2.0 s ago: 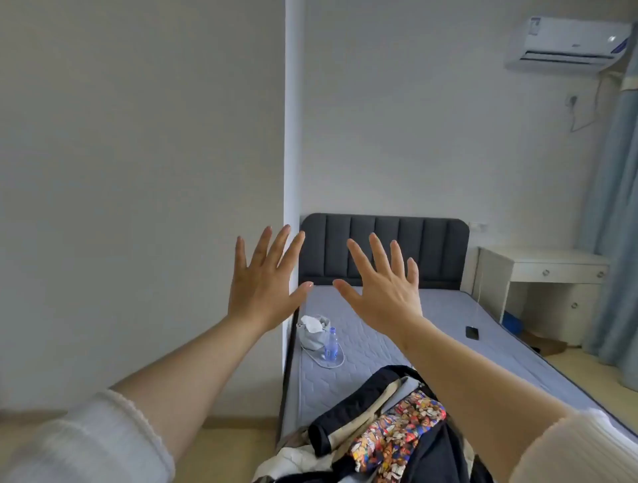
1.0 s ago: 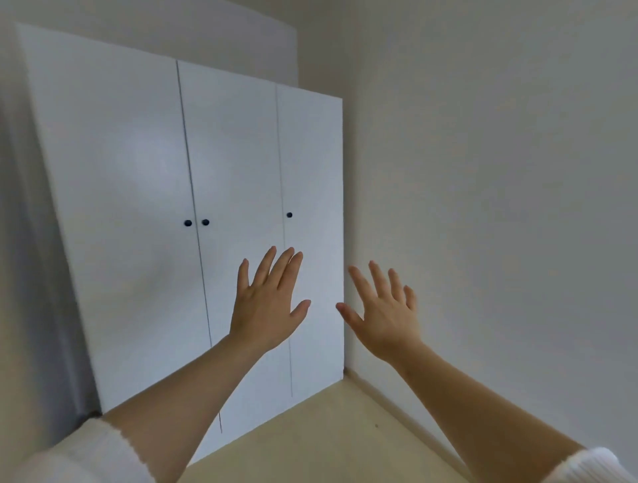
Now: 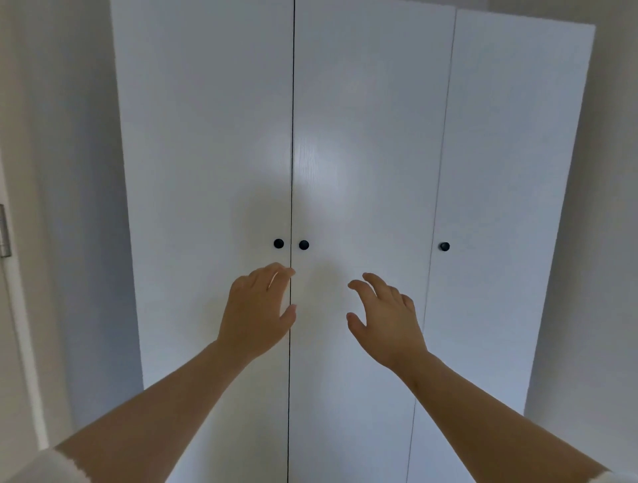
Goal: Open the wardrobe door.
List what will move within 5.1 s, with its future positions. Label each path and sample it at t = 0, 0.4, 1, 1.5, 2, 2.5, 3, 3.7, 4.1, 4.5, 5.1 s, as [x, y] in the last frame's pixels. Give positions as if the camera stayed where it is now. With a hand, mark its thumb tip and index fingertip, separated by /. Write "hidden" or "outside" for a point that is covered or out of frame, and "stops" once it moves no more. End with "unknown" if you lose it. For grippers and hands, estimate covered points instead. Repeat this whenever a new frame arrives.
white wardrobe door with knob on its left edge: [361, 244] [361, 244] [369, 231] [378, 250] [438, 267] [483, 271] [491, 249] stops
white wardrobe door with knob on its right edge: [209, 239] [209, 239] [209, 239] [209, 239] [209, 239] [209, 239] [209, 239] [211, 220] [211, 219] [203, 235] [103, 250]
left hand: [291, 302]/[289, 271] [284, 254]/[285, 236] [275, 252]/[280, 237] [318, 261]/[326, 250] [427, 290]/[448, 276] [518, 320]/[543, 303] [421, 296]/[434, 288] [275, 241]/[278, 233] [277, 242]/[279, 241] [250, 264]/[238, 259] [116, 289]/[89, 271]
right hand: [346, 307]/[347, 276] [305, 254]/[309, 238] [299, 241]/[299, 242] [331, 259]/[334, 264] [459, 294]/[447, 269] [555, 318]/[560, 296] [450, 295]/[439, 297] [300, 256]/[293, 258] [298, 261]/[291, 262] [273, 281]/[267, 284] [139, 299]/[129, 305]

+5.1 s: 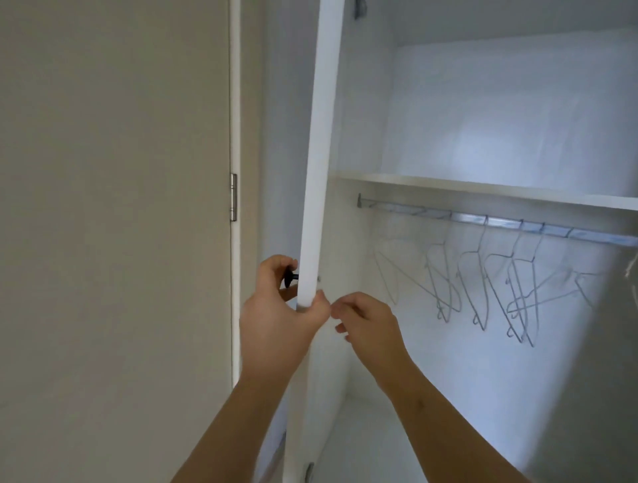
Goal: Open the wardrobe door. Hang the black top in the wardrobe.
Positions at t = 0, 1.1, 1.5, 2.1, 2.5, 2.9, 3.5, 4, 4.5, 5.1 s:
white wardrobe door with knob on its right edge: [314, 239] [188, 246] [191, 262] [154, 405] hidden hidden hidden hidden hidden hidden
left hand: [324, 292]/[305, 268] [197, 268]/[171, 245] [192, 280]/[174, 249] outside unknown
right hand: [338, 303]/[328, 308] [227, 308]/[209, 312] [237, 343]/[224, 345] unknown

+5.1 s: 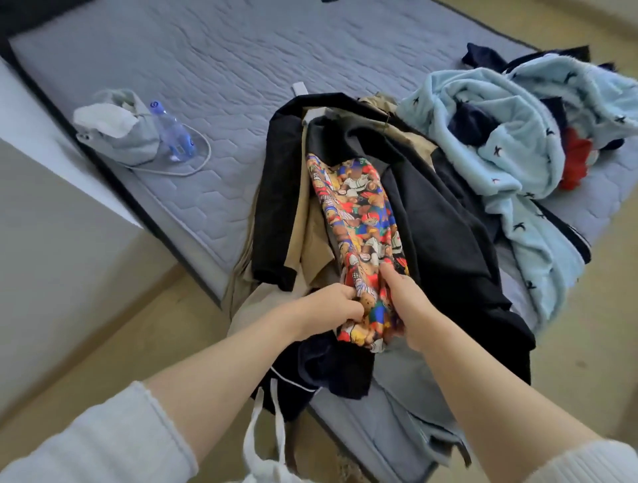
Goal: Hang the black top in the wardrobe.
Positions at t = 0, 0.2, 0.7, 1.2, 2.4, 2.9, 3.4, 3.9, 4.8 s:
black top with colorful bear-print sleeve: [374, 244] [391, 268] [398, 301] [396, 320] [417, 292] [397, 238] [402, 262] [450, 223] [401, 236]
left hand: [360, 316]/[373, 318] [409, 364]/[416, 373] [406, 293]/[448, 274] [367, 237]/[416, 292] unknown
right hand: [375, 267]/[370, 280] [413, 304]/[400, 287] [499, 269]/[446, 293] [477, 350]/[440, 320] outside unknown

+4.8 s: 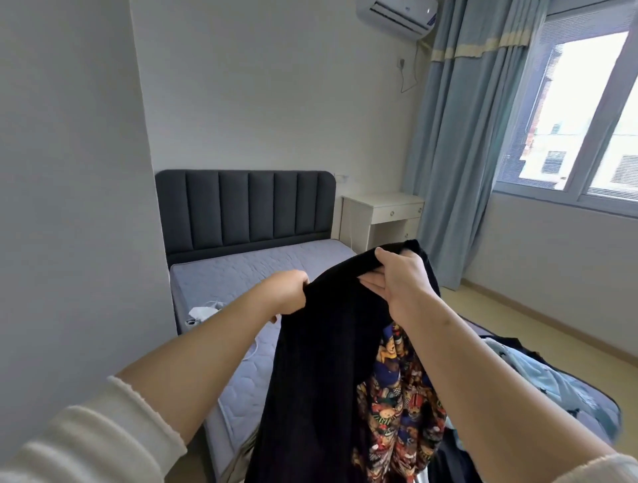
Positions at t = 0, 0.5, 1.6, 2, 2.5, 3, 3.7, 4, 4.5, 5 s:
black top with colorful bear-print sleeve: [339, 373] [181, 386] hidden hidden hidden hidden hidden hidden hidden hidden
left hand: [296, 296]/[303, 297] [139, 257]/[150, 282] unknown
right hand: [374, 251]/[377, 250] [208, 264]/[207, 271] unknown

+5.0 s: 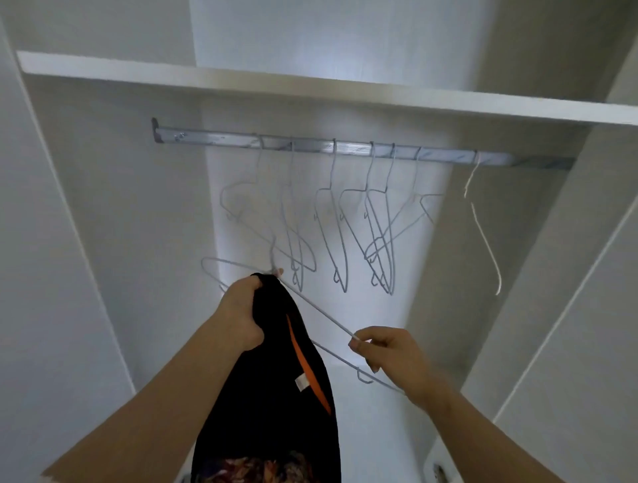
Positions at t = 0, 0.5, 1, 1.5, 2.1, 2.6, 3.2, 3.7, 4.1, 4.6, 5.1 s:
black top with colorful bear-print sleeve: [271, 398] [386, 424] [365, 423] [341, 418] [385, 409] [336, 405] [286, 392] [366, 404] [373, 404] [379, 393] [324, 391]
white wire hanger: [299, 314] [395, 337] [420, 347] [381, 346] [396, 328] [448, 331] [427, 344] [398, 342] [418, 324] [415, 267] [351, 261]
left hand: [279, 282]/[287, 278] [378, 315]/[391, 321] [334, 318]/[340, 317] [366, 264]/[354, 279] [340, 311]/[345, 308] [311, 288]/[319, 290] [269, 256]/[270, 266] [396, 302]/[409, 298] [423, 289]/[411, 275] [409, 234]/[387, 253] [341, 235]/[323, 250]
right hand: [348, 341]/[349, 350] [380, 307]/[390, 311] [431, 300]/[424, 323] [376, 331]/[394, 340] [394, 304]/[393, 320] [460, 307]/[464, 314] [444, 319]/[448, 332] [398, 313]/[407, 328] [438, 279]/[448, 301] [399, 324]/[422, 346] [437, 342]/[436, 330]

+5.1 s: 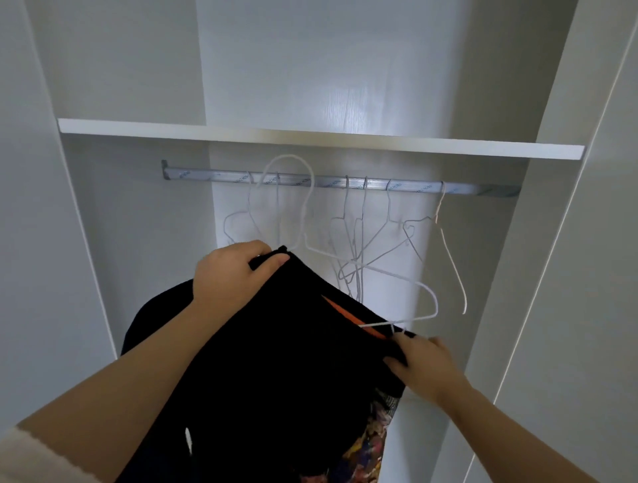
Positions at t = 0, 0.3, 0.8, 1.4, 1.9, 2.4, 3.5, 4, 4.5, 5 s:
black top with colorful bear-print sleeve: [269, 383] [257, 383] [263, 388] [285, 394] [309, 390] [319, 402] [246, 352] [196, 266] [170, 272] [165, 279]
white wire hanger: [304, 274] [280, 279] [276, 284] [302, 298] [323, 296] [343, 299] [245, 261] [194, 200] [173, 212] [162, 216]
left hand: [282, 248]/[272, 261] [258, 259]/[230, 278] [253, 263]/[234, 279] [283, 280]/[264, 297] [303, 280]/[293, 294] [299, 293]/[284, 305] [210, 272]/[212, 261] [159, 207]/[166, 198] [153, 230]/[158, 221] [153, 240]/[159, 232]
right hand: [382, 348]/[385, 339] [377, 336]/[380, 336] [398, 345]/[396, 335] [376, 331]/[374, 315] [368, 308]/[381, 303] [374, 294]/[387, 303] [259, 281]/[254, 284] [193, 205]/[185, 209] [171, 230]/[165, 228] [161, 229]/[154, 230]

